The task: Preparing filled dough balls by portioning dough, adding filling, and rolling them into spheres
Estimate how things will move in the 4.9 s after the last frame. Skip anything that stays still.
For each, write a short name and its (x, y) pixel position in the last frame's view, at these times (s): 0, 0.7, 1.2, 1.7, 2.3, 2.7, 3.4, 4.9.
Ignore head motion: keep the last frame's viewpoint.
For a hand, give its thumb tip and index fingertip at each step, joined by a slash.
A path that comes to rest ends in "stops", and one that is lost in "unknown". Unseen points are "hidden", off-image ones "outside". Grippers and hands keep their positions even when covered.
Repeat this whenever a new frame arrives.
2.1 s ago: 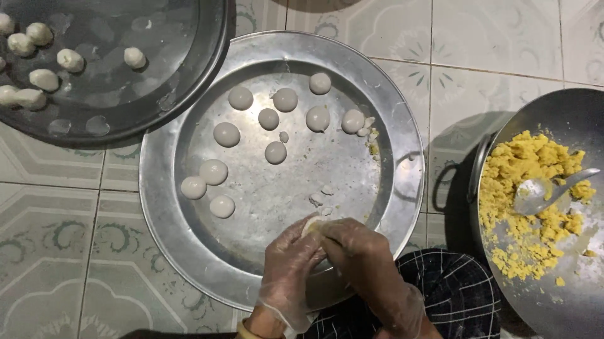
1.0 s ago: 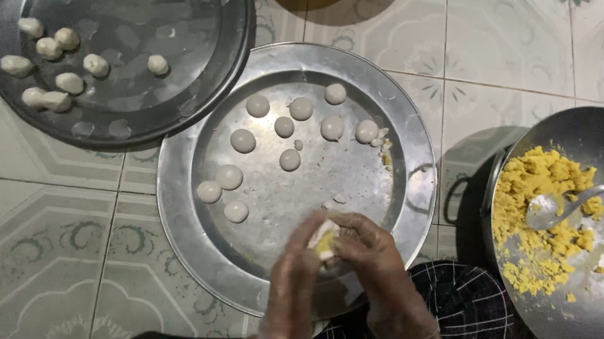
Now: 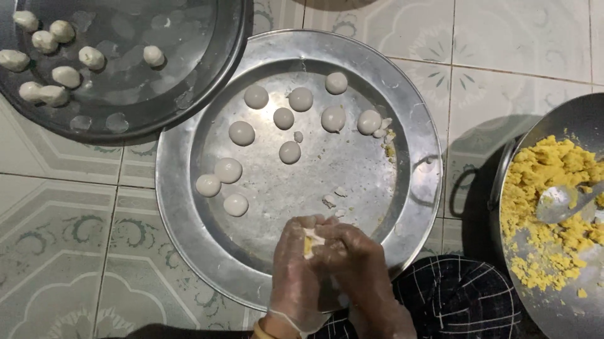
white dough ball: (311, 242) (302, 242) (304, 243) (337, 252) (336, 254) hidden hidden (300, 257)
left hand: (295, 222)/(315, 221) (294, 230)/(316, 227) (294, 235)/(320, 220) (296, 232)/(286, 201) (299, 223)/(286, 186) (287, 235)/(280, 200) (299, 232)/(283, 198) (300, 221)/(299, 209)
right hand: (317, 254)/(319, 233) (315, 254)/(309, 233) (311, 247)/(305, 207) (327, 228)/(323, 232) (341, 217)/(329, 246) (298, 240)/(284, 214) (306, 246)/(304, 240) (281, 220)/(273, 189)

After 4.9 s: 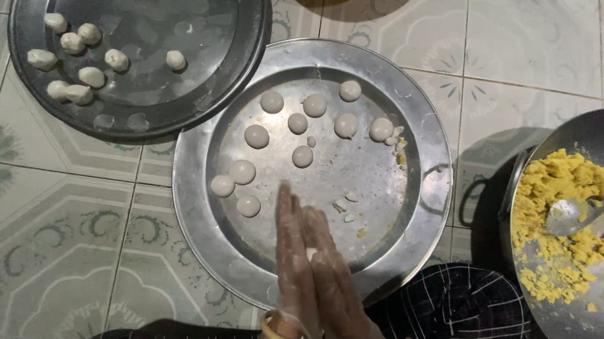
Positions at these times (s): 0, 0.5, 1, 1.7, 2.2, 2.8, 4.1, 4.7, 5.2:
white dough ball: (311, 254) (319, 236) (324, 230) (332, 219) (229, 48) (168, 103) stops
white dough ball: (248, 205) (248, 205) (248, 205) hidden hidden (296, 203) (311, 246) stops
filled white dough ball: (117, 59) (117, 59) (117, 59) (117, 59) (117, 59) (117, 59) (117, 59) (117, 59) (106, 145)
small dough scrap: hidden hidden hidden hidden hidden (355, 145) (381, 146) (362, 179) (350, 201)
left hand: (312, 218)/(312, 207) (302, 218)/(327, 215) (328, 232)/(323, 202) (264, 199)/(266, 187) (268, 215)/(271, 204) (284, 202)/(298, 197) (159, 185)/(163, 163) (59, 159)/(67, 142) (114, 149)/(116, 137)
right hand: (296, 214)/(290, 185) (331, 257)/(321, 217) (319, 237)/(311, 206) (326, 173)/(321, 223) (243, 27)/(260, 39) (299, 215)/(292, 191) (385, 152)/(388, 144) (381, 188)/(370, 173) (371, 221)/(366, 211)

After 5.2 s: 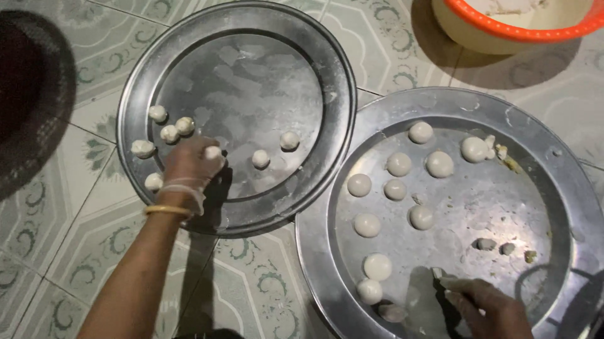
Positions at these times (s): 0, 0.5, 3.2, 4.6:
filled white dough ball: (213, 153) (361, 246) (399, 328) hidden
dough ball with yellow patches: (185, 125) (185, 125) (185, 125) (200, 137)
left hand: (221, 160)/(224, 149) (339, 228)/(343, 212) (387, 319)/(377, 279) (214, 154)/(205, 120)
right hand: (450, 298)/(444, 284) (440, 287)/(440, 288) (413, 268)/(406, 315) (394, 271)/(395, 283)

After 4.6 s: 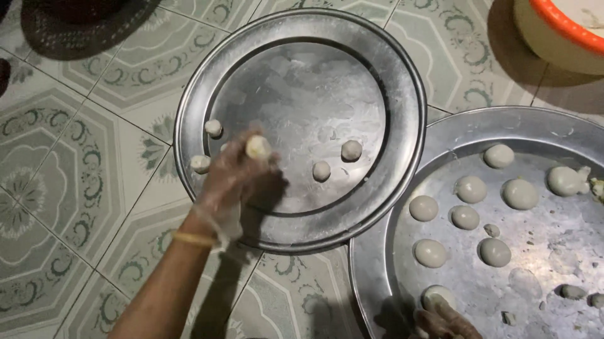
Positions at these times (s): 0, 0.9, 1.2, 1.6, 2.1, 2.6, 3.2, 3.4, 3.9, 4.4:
dough ball with yellow patches: (258, 147) (374, 287) outside outside outside (418, 330) (461, 330) outside outside outside
small dough scrap: (596, 300) (596, 300) (596, 300) (596, 300) (596, 300) (596, 300) (577, 292) (569, 301) hidden hidden
left hand: (269, 165)/(261, 129) (367, 285)/(375, 256) outside/(433, 306) outside/(442, 320) outside/(435, 321) (404, 332)/(409, 301) (435, 320)/(428, 289) (439, 329)/(437, 299) (442, 329)/(444, 307) (444, 335)/(452, 322)
right hand: (442, 301)/(444, 317) outside outside outside outside/(425, 337) outside/(426, 318) (568, 305)/(575, 300) (559, 315)/(567, 306) outside outside

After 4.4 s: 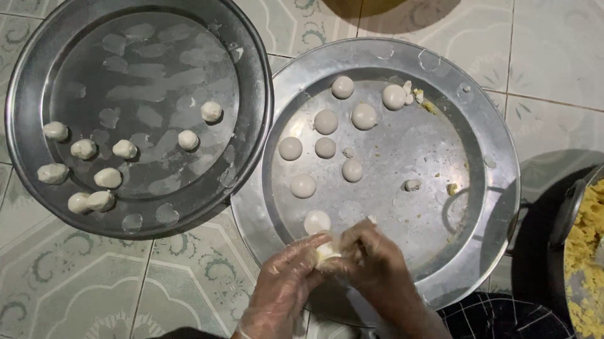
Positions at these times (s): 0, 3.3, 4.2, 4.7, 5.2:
white dough ball: (336, 264) (336, 264) (368, 263) (380, 270) (354, 259)
dough ball with yellow patches: (327, 253) (211, 187) (137, 173) stops
left hand: (315, 251)/(327, 238) (200, 206)/(205, 185) (365, 261)/(367, 245) (377, 269)/(382, 255) (351, 261)/(353, 252)
right hand: (328, 267)/(342, 250) (412, 194)/(402, 160) (373, 263)/(372, 243) (376, 274)/(365, 255) (457, 297)/(468, 262)

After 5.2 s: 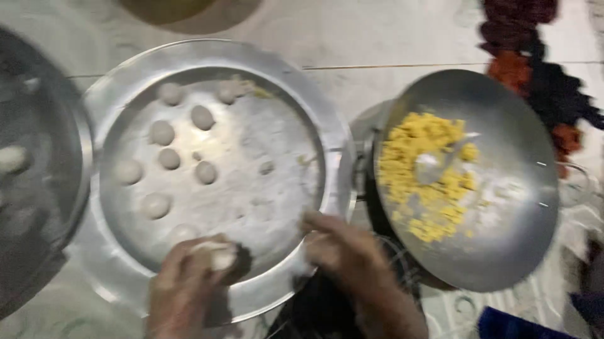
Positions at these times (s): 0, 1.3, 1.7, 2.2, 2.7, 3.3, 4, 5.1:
white dough ball: (215, 256) (238, 255) (247, 257) (249, 262) (228, 252) (230, 248) (220, 259) (212, 265)
pinch of yellow filling: hidden hidden hidden (413, 192) (346, 213) (241, 245) hidden hidden
left hand: (219, 259)/(221, 250) (245, 263)/(240, 239) (251, 265)/(248, 243) (248, 257)/(252, 247) (232, 239)/(245, 230) (211, 244)/(238, 224) (199, 246)/(222, 223) (202, 255)/(231, 253)
right hand: (309, 252)/(310, 219) (401, 214)/(397, 193) (394, 211)/(394, 196) (416, 204)/(414, 194) (246, 258)/(239, 250) (245, 256)/(238, 232) (235, 263)/(228, 239) (231, 272)/(224, 269)

